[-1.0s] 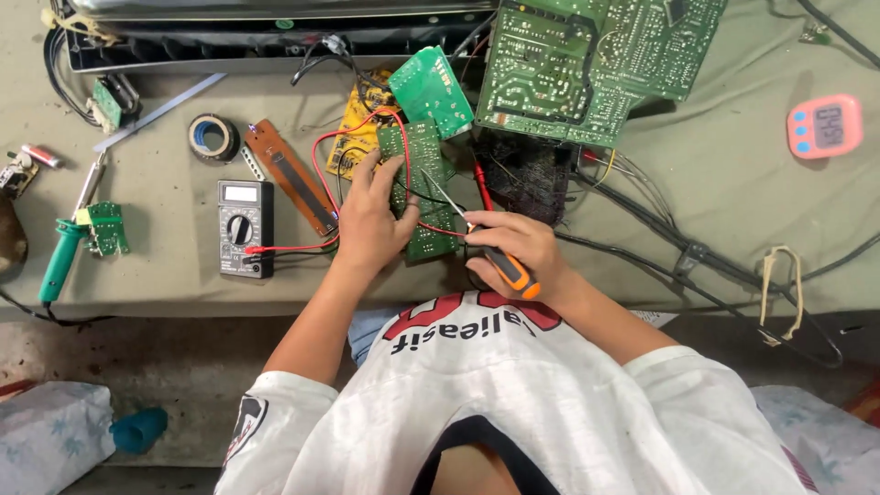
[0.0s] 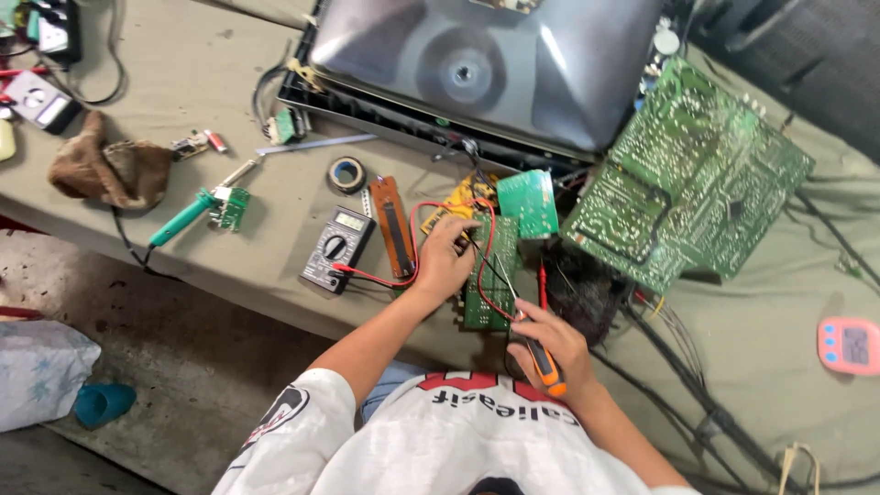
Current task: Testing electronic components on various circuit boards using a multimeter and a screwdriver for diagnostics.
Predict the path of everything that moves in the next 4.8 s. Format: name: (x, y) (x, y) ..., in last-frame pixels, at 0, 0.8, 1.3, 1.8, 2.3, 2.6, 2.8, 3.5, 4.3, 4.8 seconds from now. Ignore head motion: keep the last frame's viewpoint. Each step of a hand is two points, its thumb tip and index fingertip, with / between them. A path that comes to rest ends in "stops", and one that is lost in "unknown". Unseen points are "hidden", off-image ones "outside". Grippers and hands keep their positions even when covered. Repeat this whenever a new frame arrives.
orange and black screwdriver: (533, 344) (522, 333) (517, 327) (516, 329) (520, 335) (522, 343) (519, 343) (522, 345) stops
right hand: (511, 345)/(510, 327) (501, 335)/(503, 319) (497, 331)/(499, 313) (497, 339)/(500, 319) (501, 343)/(503, 323) (501, 349)/(504, 329) (500, 350)/(502, 329) (502, 345)/(504, 328) (511, 347)/(513, 331) (508, 348)/(511, 333)

